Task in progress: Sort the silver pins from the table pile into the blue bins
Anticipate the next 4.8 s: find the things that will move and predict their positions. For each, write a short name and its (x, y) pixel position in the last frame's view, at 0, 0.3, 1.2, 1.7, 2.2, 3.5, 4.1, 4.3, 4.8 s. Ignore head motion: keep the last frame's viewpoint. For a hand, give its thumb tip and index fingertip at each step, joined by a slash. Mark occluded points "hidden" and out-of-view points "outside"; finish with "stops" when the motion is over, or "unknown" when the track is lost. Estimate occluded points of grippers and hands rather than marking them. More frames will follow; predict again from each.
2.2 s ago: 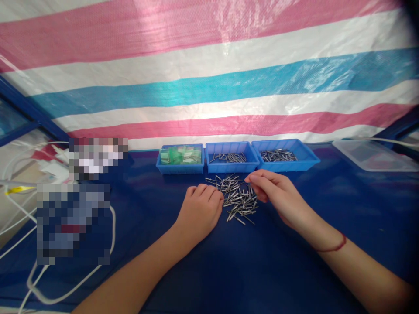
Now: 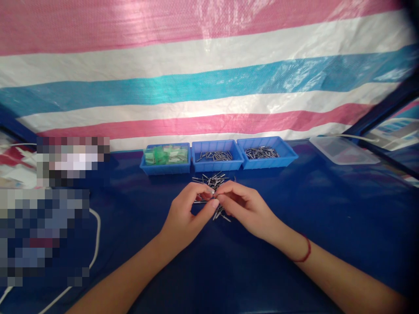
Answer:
silver pin: (213, 194) (258, 152) hidden hidden hidden hidden hidden hidden hidden
silver pin: hidden hidden hidden hidden hidden (215, 197) (216, 196) (215, 195) (213, 187)
left hand: (213, 201)/(213, 196) (214, 203)/(218, 201) (213, 204)/(212, 204) (227, 222)/(221, 201) (218, 210)/(217, 210) (217, 202)/(219, 203) (218, 202)/(220, 203) (215, 200)/(217, 200) (210, 196)/(208, 186)
right hand: (220, 195)/(219, 199) (253, 161)/(255, 166) (241, 174)/(243, 171) (234, 179)/(235, 178) (231, 181)/(232, 180) (218, 198)/(217, 198) (220, 196)/(217, 198) (220, 197)/(217, 197) (222, 190)/(221, 194)

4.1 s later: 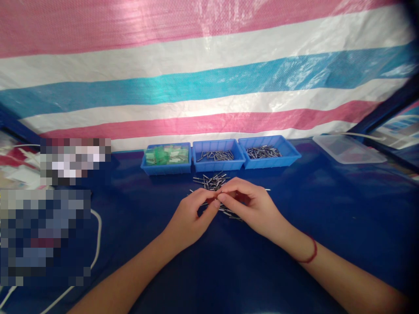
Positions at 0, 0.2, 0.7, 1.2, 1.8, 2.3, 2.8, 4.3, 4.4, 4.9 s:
silver pin: (217, 196) (216, 196) (214, 187) hidden hidden hidden hidden hidden hidden hidden
silver pin: hidden hidden hidden hidden hidden hidden (218, 200) (216, 198) (215, 198) (243, 158)
left hand: (218, 202)/(221, 204) (216, 200)/(218, 200) (211, 196)/(209, 186) (218, 216)/(211, 189) (220, 212)/(217, 189) (220, 208)/(220, 188) (221, 207)/(223, 197) (217, 202)/(218, 200) (216, 202)/(216, 200) (219, 208)/(214, 186)
right hand: (221, 197)/(218, 199) (221, 197)/(218, 197) (223, 191)/(222, 194) (252, 162)/(253, 167) (255, 195)/(258, 201) (236, 195)/(229, 193) (221, 202)/(216, 203) (222, 200)/(217, 199) (223, 199)/(217, 198) (244, 167)/(242, 173)

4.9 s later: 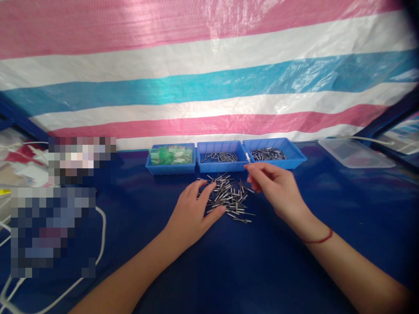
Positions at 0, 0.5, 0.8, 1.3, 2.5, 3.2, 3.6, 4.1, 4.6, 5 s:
left hand: (223, 209)/(218, 187) (221, 212)/(223, 199) (221, 210)/(221, 208) (220, 208)/(220, 207) (215, 206)/(214, 204) (214, 203)/(211, 203) (215, 198)/(217, 199) (221, 203)/(223, 202) stops
right hand: (249, 168)/(246, 174) (240, 180)/(240, 186) (233, 190)/(232, 197) (232, 192)/(231, 199) (231, 195)/(229, 202) (230, 197)/(227, 203) (225, 204)/(221, 202) (227, 199)/(225, 198) (226, 199)/(225, 199) (227, 203)/(227, 203)

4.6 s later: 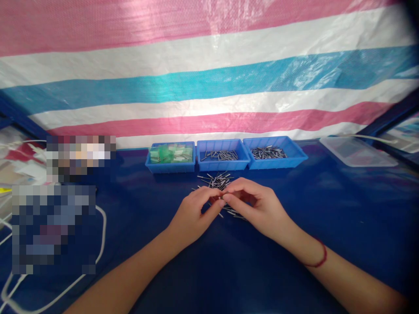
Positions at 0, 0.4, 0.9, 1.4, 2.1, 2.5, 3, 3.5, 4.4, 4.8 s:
left hand: (223, 203)/(224, 200) (223, 203)/(223, 201) (220, 201)/(218, 194) (228, 228)/(220, 190) (213, 212)/(210, 195) (216, 205)/(221, 194) (218, 206)/(223, 199) (224, 214)/(224, 209) (217, 196)/(218, 194) (217, 198)/(220, 195)
right hand: (226, 198)/(225, 197) (227, 202)/(226, 202) (227, 198)/(226, 202) (271, 153)/(264, 156) (240, 188)/(242, 189) (239, 211)/(228, 191) (236, 197)/(232, 199) (234, 193)/(229, 191) (221, 199)/(217, 199) (222, 200)/(219, 199)

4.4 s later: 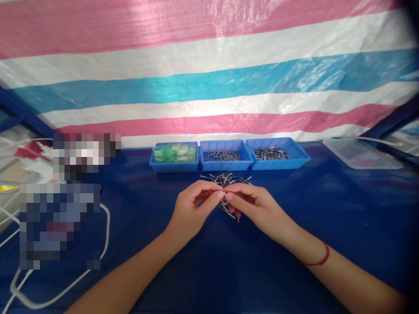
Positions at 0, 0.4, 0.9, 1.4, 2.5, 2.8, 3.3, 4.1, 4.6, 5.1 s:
left hand: (220, 195)/(222, 193) (220, 196)/(223, 194) (220, 194)/(222, 195) (232, 222)/(234, 209) (223, 200)/(224, 201) (224, 202)/(226, 201) (225, 200)/(226, 198) (221, 197)/(221, 198) (221, 197)/(223, 196) (219, 194)/(220, 192)
right hand: (225, 197)/(220, 197) (225, 199)/(222, 198) (234, 196)/(234, 195) (269, 156)/(273, 144) (232, 201)/(225, 199) (232, 201)/(225, 201) (231, 198)/(227, 197) (226, 201)/(220, 204) (226, 201)/(221, 205) (231, 195)/(228, 194)

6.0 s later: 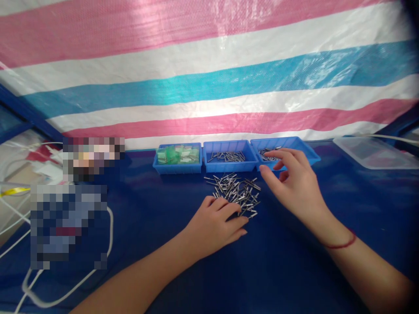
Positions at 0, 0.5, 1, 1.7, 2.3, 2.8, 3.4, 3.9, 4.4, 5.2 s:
left hand: (245, 231)/(248, 223) (238, 224)/(235, 224) (237, 219)/(234, 219) (228, 202)/(226, 201) (224, 198)/(226, 197) (222, 196)/(224, 194) (235, 215)/(237, 198) (235, 214)/(235, 213) (228, 211)/(228, 208) (227, 202)/(229, 202)
right hand: (264, 167)/(264, 155) (250, 185)/(246, 186) (243, 204)/(243, 211) (230, 206)/(226, 210) (232, 204)/(226, 207) (233, 201)/(229, 201) (266, 164)/(263, 164) (274, 161)/(273, 156) (254, 176)/(251, 174) (235, 200)/(229, 198)

